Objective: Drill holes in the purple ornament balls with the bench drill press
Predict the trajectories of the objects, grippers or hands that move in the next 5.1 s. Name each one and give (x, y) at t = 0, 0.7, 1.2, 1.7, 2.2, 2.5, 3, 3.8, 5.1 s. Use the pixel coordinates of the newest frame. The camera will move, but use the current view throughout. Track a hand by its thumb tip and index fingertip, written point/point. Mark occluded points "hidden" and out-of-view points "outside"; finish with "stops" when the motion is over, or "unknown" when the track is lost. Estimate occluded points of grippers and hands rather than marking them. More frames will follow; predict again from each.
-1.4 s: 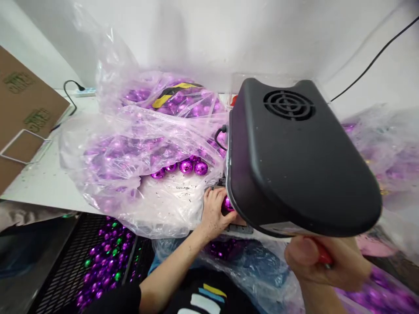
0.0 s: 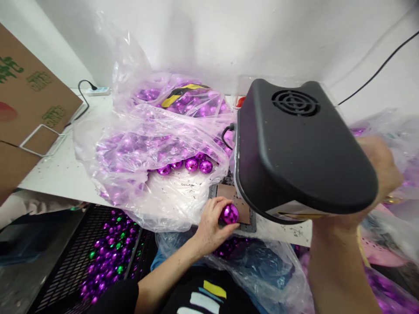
shiny purple ornament ball: (206, 166) (206, 166) (206, 165) (208, 168) (218, 195) (219, 200) (227, 196) (233, 202) (233, 203)
left hand: (238, 223)/(235, 204) (223, 207)/(223, 199) (204, 169)/(207, 157) (210, 172)/(209, 160) (212, 189)/(220, 192) (218, 199)/(220, 197) (232, 201)/(230, 190) (241, 208)/(238, 195) (243, 207)/(240, 197)
right hand: (350, 141)/(322, 154) (359, 144)/(326, 157) (346, 144)/(323, 157) (352, 143)/(323, 157) (361, 143)/(324, 155) (379, 144)/(325, 156) (377, 145)/(324, 157) (315, 205)/(323, 206) unknown

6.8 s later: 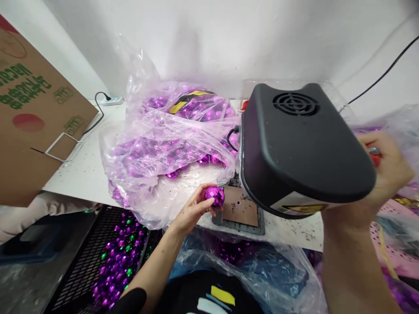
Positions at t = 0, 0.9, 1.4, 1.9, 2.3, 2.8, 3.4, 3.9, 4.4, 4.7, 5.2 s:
shiny purple ornament ball: (215, 197) (188, 195) (191, 196) (184, 196) (186, 195) (184, 196) (186, 195) (173, 200) (180, 207) (179, 208) (176, 209)
drill press lever with red knob: (373, 157) (361, 154) stops
left hand: (214, 197)/(214, 185) (192, 192)/(192, 184) (195, 194)/(193, 186) (187, 192)/(186, 185) (191, 191)/(189, 185) (186, 193)/(187, 185) (182, 194)/(187, 186) (165, 198)/(176, 188) (173, 203)/(183, 194) (172, 205)/(182, 195) (169, 204)/(179, 195)
right hand: (341, 138)/(330, 151) (304, 132)/(292, 132) (340, 120)/(304, 141) (327, 135)/(311, 132) (332, 131)/(309, 133) (324, 136)/(310, 133) (295, 217)/(296, 214) (275, 214)/(276, 211) (248, 197)/(251, 197) stops

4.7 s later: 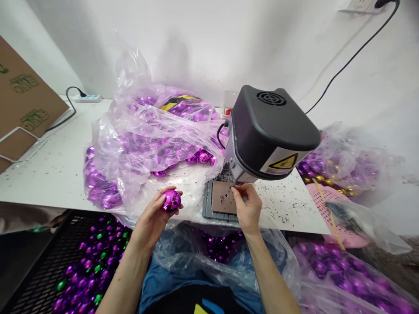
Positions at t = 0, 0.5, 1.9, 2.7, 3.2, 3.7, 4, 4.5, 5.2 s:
shiny purple ornament ball: (172, 201) (168, 202) (161, 206) (167, 204) (176, 202) (180, 196) (184, 187) (182, 182) (177, 185)
left hand: (166, 195)/(174, 188) (163, 195)/(171, 188) (155, 199)/(165, 192) (162, 196)/(170, 190) (168, 195)/(178, 191) (175, 188)/(183, 184) (179, 178)/(185, 175) (180, 176)/(179, 173) (170, 177)/(179, 175)
right hand: (233, 188)/(235, 187) (236, 188)/(237, 186) (235, 192)/(239, 188) (235, 190)/(237, 185) (238, 193)/(239, 189) (249, 190)/(248, 183) (295, 142)/(283, 139) (296, 127)/(279, 126) (287, 128)/(281, 131)

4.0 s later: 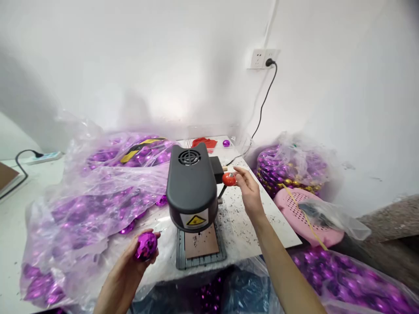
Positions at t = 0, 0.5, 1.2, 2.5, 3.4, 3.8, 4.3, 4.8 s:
shiny purple ornament ball: (147, 246) (146, 239) (136, 248) (141, 243) (140, 246) (141, 244) (140, 246) (180, 247)
left hand: (138, 240)/(148, 230) (141, 235)/(143, 228) (125, 243)/(140, 233) (134, 238)/(147, 229) (133, 240)/(145, 232) (133, 238)/(145, 230) (133, 238)/(145, 230) (172, 242)/(182, 237)
right hand: (236, 175)/(231, 170) (227, 167)/(220, 165) (223, 168)/(223, 168) (224, 162)/(225, 176) (226, 163)/(225, 176) (227, 164)/(223, 169) (224, 163)/(227, 175) unknown

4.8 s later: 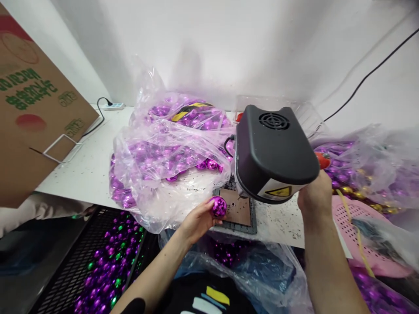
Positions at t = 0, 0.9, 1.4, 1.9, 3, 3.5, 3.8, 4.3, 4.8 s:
shiny purple ornament ball: (219, 207) (230, 198) (236, 203) stops
drill press lever with red knob: (322, 161) (319, 161) (321, 161) (320, 158) (298, 217) (293, 221) (293, 223) (291, 222) (290, 223)
left hand: (214, 201)/(220, 200) (235, 206)/(232, 192) (242, 209)/(240, 196) stops

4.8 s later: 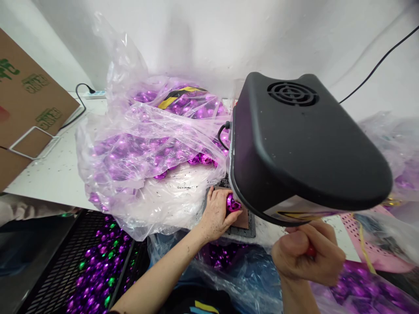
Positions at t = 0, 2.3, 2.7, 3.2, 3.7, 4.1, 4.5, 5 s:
shiny purple ornament ball: (233, 203) (234, 203) (233, 203) (233, 202) (233, 203) (228, 202) (209, 214) (217, 227)
drill press lever with red knob: (310, 251) (290, 234) (298, 236) (311, 241) (330, 248) (379, 174) (367, 154) (360, 156)
left hand: (238, 210)/(236, 195) (239, 210)/(237, 196) (241, 210)/(237, 198) (239, 209)/(236, 196) (239, 210)/(236, 195) (235, 207)/(229, 193) (201, 198)/(216, 208) (204, 209)/(227, 224)
right hand: (290, 225)/(285, 224) (269, 220)/(269, 221) (267, 215)/(271, 218) (261, 211)/(268, 203) (303, 226)/(309, 211) (343, 145)/(333, 158) (331, 133)/(333, 149) (353, 169)/(374, 152)

